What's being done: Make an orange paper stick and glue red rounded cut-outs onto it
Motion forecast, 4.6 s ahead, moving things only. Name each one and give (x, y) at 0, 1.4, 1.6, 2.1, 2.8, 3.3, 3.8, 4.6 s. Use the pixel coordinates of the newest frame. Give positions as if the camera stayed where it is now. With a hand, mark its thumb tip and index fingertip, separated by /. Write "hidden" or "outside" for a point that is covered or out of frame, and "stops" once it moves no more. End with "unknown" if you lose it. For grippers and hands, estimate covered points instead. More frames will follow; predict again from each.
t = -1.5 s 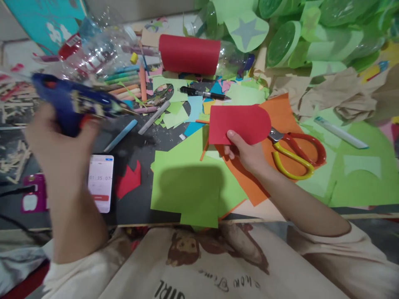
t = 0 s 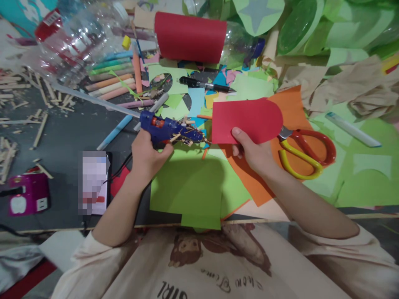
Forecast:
red rounded paper cut-out: (247, 121) (244, 124) (243, 124) (241, 127) (238, 131) (236, 132) (237, 132) (261, 114)
blue hot glue gun: (166, 130) (163, 127) (162, 126) (160, 124) (153, 121) (150, 118) (149, 118) (43, 126)
left hand: (165, 143)/(159, 134) (163, 142)/(156, 128) (162, 141)/(156, 128) (161, 140)/(154, 131) (158, 136)/(148, 124) (156, 134)/(145, 123) (155, 134)/(143, 121) (73, 134)/(46, 144)
right hand: (231, 126)/(237, 152) (228, 129)/(236, 152) (227, 130)/(236, 152) (225, 133)/(235, 155) (224, 136)/(236, 158) (223, 138)/(236, 158) (224, 137)/(237, 159) (245, 119)/(250, 140)

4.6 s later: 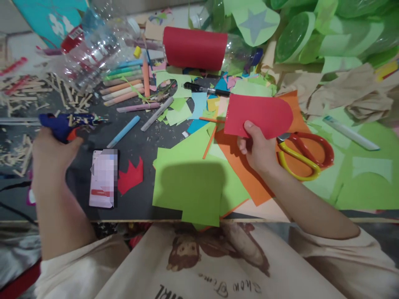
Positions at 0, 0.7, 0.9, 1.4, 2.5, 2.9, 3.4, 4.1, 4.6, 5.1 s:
red rounded paper cut-out: (258, 116) (252, 120) (250, 121) (240, 128) (230, 134) (231, 135) (230, 135) (230, 136) (228, 137) (226, 139)
blue hot glue gun: (64, 125) (72, 136) stops
orange rolled paper stick: (209, 144) (209, 144) (209, 141) (192, 130) (198, 137) (198, 137) (198, 137) (198, 137) (196, 139) (194, 140)
left hand: (87, 133)/(64, 141) (210, 151)/(202, 149) (199, 147)/(197, 150) (198, 136)/(191, 136) (200, 146)/(195, 138) (200, 146)/(195, 138) (201, 144)/(194, 137) (201, 143)/(195, 137) (202, 142)/(196, 136) (202, 143)/(194, 140)
right hand: (243, 121)/(248, 140) (235, 124)/(240, 145) (233, 124)/(239, 146) (226, 132)/(230, 154) (217, 140)/(224, 161) (216, 139)/(224, 160) (217, 140)/(223, 160) (216, 140)/(223, 158) (215, 141)/(222, 156) (213, 145)/(223, 161)

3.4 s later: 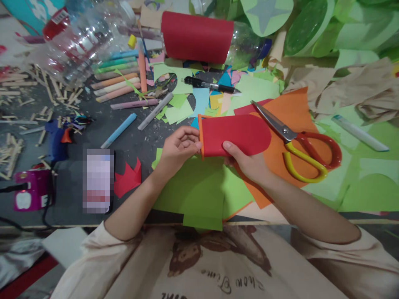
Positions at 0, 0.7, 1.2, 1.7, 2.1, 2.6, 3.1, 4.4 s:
red rounded paper cut-out: (236, 135) (236, 137) (235, 138) (232, 140) (234, 138) (234, 138) (232, 140) (210, 148)
orange rolled paper stick: (201, 138) (201, 138) (199, 140) (197, 141) (199, 140) (199, 141) (200, 142) (191, 130)
left hand: (205, 145)/(196, 137) (205, 144)/(197, 137) (206, 143)/(198, 136) (206, 144)/(197, 141) (201, 139)/(198, 140) (202, 139)/(197, 138) (204, 140)/(197, 137) (193, 136)/(186, 139)
right hand: (222, 141)/(228, 162) (221, 141)/(228, 160) (220, 143)/(227, 157) (219, 147)/(227, 163) (219, 143)/(226, 155) (218, 143)/(227, 160) (217, 145)/(226, 160) (217, 163)/(222, 160)

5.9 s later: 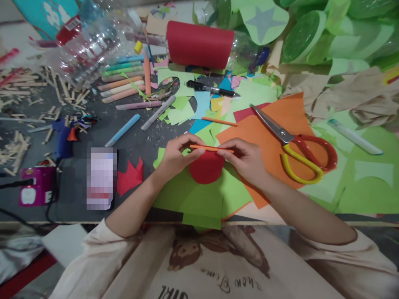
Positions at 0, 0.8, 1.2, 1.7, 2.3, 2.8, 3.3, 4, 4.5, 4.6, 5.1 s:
left hand: (209, 150)/(202, 149) (211, 155)/(200, 141) (209, 152)/(201, 139) (208, 148)/(202, 147) (204, 144)/(197, 143) (209, 154)/(200, 135) (210, 158)/(203, 136) (212, 159)/(205, 137) (214, 155)/(209, 154) (215, 158)/(210, 154) (214, 156)/(205, 155)
right hand: (215, 151)/(217, 155) (213, 154)/(214, 155) (217, 151)/(217, 151) (218, 150)/(220, 149) (221, 146)/(224, 146) (218, 151)/(220, 150) (216, 152)/(217, 153) (214, 154)/(216, 156) stops

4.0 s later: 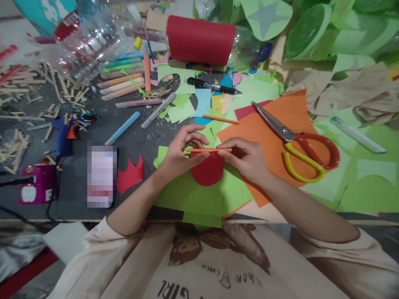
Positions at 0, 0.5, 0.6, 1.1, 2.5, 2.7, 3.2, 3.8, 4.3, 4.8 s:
red rounded paper cut-out: (208, 169) (209, 170) (211, 170) (210, 171) (211, 169) (212, 168) (213, 169) (214, 164) (216, 159) (215, 160)
orange rolled paper stick: (210, 150) (212, 151) (213, 150) (213, 150) (214, 149) (215, 149) (215, 150) (217, 145) (221, 139) (220, 140)
left hand: (213, 156)/(206, 135) (215, 153)/(210, 152) (216, 156)/(211, 152) (214, 153)/(206, 153) (212, 154)/(198, 130) (211, 158)/(195, 126) (212, 158)/(200, 119) (205, 150)/(178, 103) (182, 127)/(180, 133) (191, 133)/(178, 108)
right hand: (215, 152)/(216, 154) (215, 154)/(213, 153) (216, 152)/(214, 153) (216, 152)/(214, 155) (218, 150)/(217, 152) (219, 150)/(217, 151) (217, 151)/(216, 152) (220, 146)/(220, 147) (224, 141)/(225, 141) (224, 143)/(224, 142)

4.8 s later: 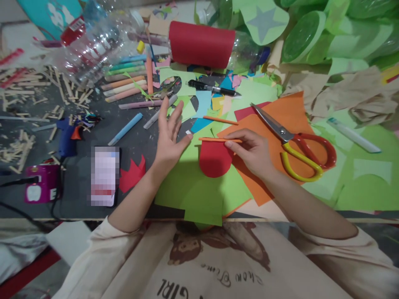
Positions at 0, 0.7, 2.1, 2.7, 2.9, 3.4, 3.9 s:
red rounded paper cut-out: (216, 159) (210, 164) (198, 153) stops
orange rolled paper stick: (220, 140) (211, 144) (196, 133) stops
red rounded paper cut-out: (245, 114) (245, 114) (240, 111) (211, 153) (219, 165) (215, 161) (218, 136)
left hand: (193, 134)/(180, 110) (205, 145)/(208, 144) (189, 129)/(187, 133) (203, 142)/(200, 147) (211, 148)/(201, 152) (207, 150)/(202, 148) (194, 131)/(192, 126)
right hand: (224, 143)/(224, 143) (221, 147)/(222, 146) (235, 102)/(240, 105) (212, 147)/(217, 139) (216, 148)/(219, 140) (228, 136)/(230, 141) (241, 134)/(234, 154)

